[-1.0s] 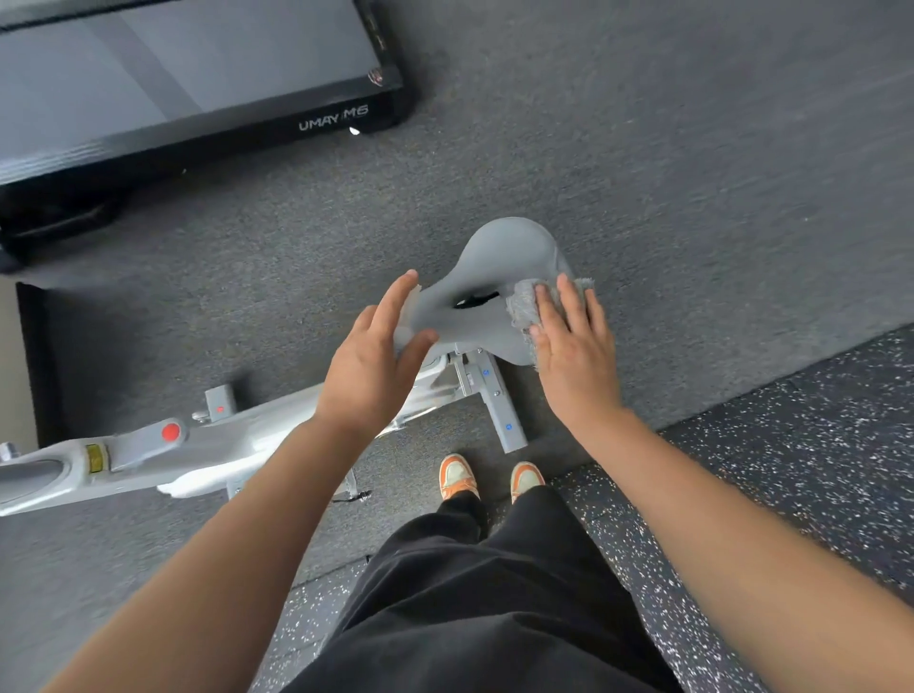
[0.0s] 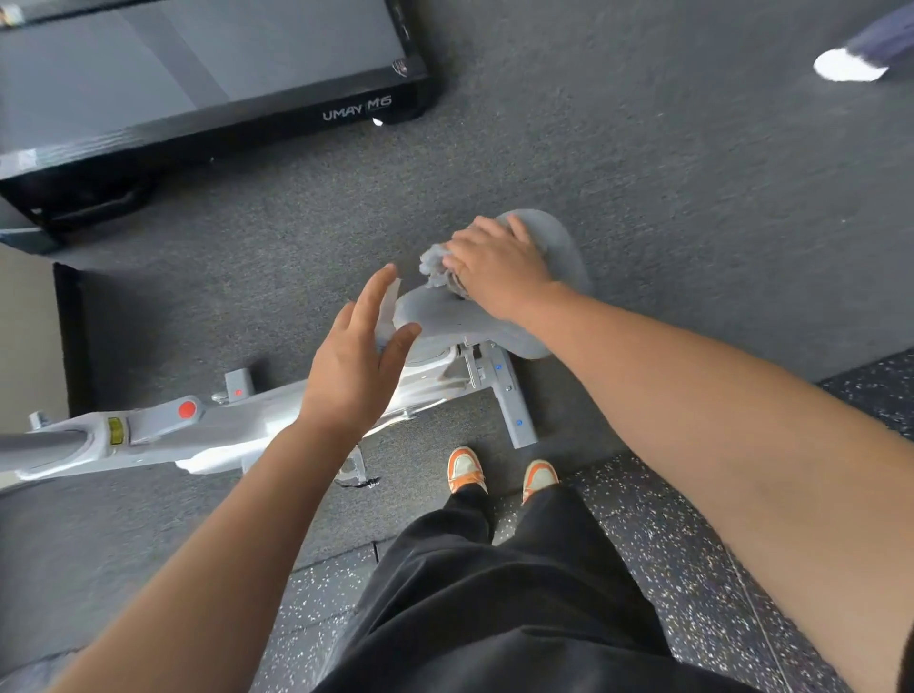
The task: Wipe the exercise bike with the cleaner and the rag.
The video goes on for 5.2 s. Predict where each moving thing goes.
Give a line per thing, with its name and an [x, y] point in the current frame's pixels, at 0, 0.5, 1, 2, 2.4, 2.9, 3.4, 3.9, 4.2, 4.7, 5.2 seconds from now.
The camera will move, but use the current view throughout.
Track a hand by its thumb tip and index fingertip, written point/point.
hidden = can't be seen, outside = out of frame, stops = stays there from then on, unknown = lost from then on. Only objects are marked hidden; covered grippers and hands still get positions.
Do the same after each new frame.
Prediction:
small white spray bottle: [386, 317] [436, 306] [449, 309] [429, 295] [414, 291] [398, 302] [429, 314] [424, 379] [369, 492] outside outside
gray rag: [446, 267] [542, 259] [527, 292] [524, 285] [529, 287] [458, 310] [526, 295] [512, 321] [446, 364] [255, 683] outside
left hand: [414, 326]/[390, 269] [458, 320]/[439, 261] [470, 321]/[453, 263] [451, 309]/[437, 252] [439, 305]/[423, 249] [424, 314]/[404, 258] [454, 323]/[427, 266] [448, 370]/[399, 321] [401, 464]/[336, 431] outside outside
right hand: [452, 253]/[450, 248] [553, 272]/[553, 242] [533, 321]/[536, 289] [535, 301]/[538, 267] [541, 308]/[545, 272] [462, 343]/[449, 296] [560, 305]/[541, 268] [550, 309]/[512, 286] [498, 339]/[460, 327] [277, 647]/[228, 648] outside

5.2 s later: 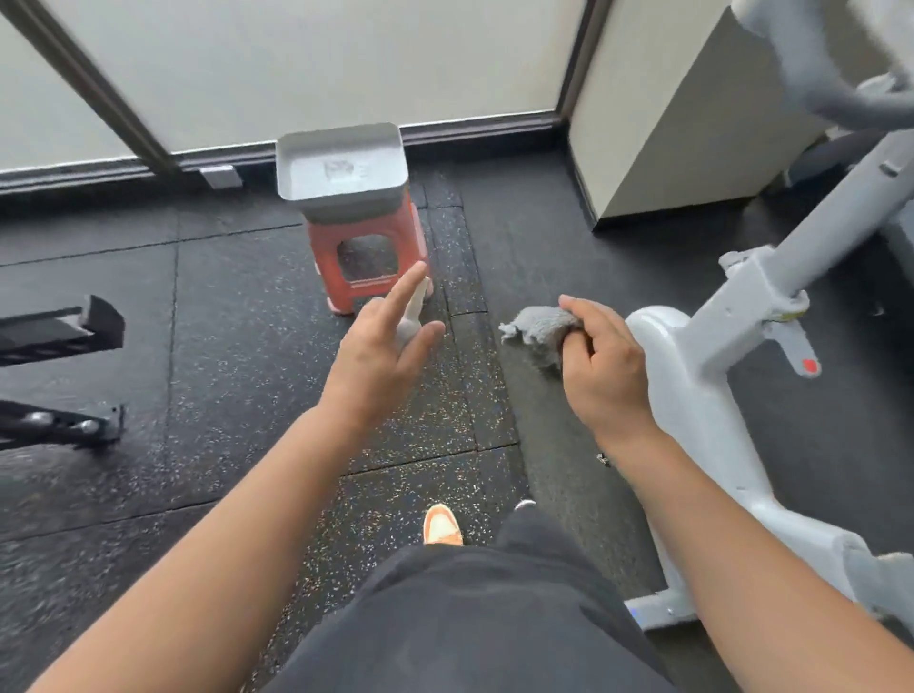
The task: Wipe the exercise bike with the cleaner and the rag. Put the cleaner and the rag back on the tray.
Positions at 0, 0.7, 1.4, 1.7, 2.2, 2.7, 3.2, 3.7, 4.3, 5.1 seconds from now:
small white spray bottle: [408, 323] [275, 162] [229, 88] [248, 96] [276, 119] [275, 116] [273, 101] stops
gray rag: [543, 330] [370, 151] [309, 70] [306, 86] [321, 117] [319, 109] [326, 116] [320, 125] [320, 121] [329, 116]
left hand: [437, 324]/[417, 264] [302, 170]/[263, 127] [251, 96]/[232, 78] [268, 106]/[256, 98] [290, 131]/[282, 122] [295, 133]/[274, 122] [324, 128]/[324, 120] [314, 120]/[311, 124] [300, 118]/[303, 115] [309, 115]/[313, 112]
right hand: [580, 332]/[564, 301] [398, 141]/[378, 122] [328, 63]/[316, 52] [324, 83]/[312, 74] [336, 112]/[328, 108] [331, 105]/[324, 101] [340, 105]/[321, 107] [327, 125]/[329, 123] [332, 121]/[334, 117] [344, 115]/[343, 112]

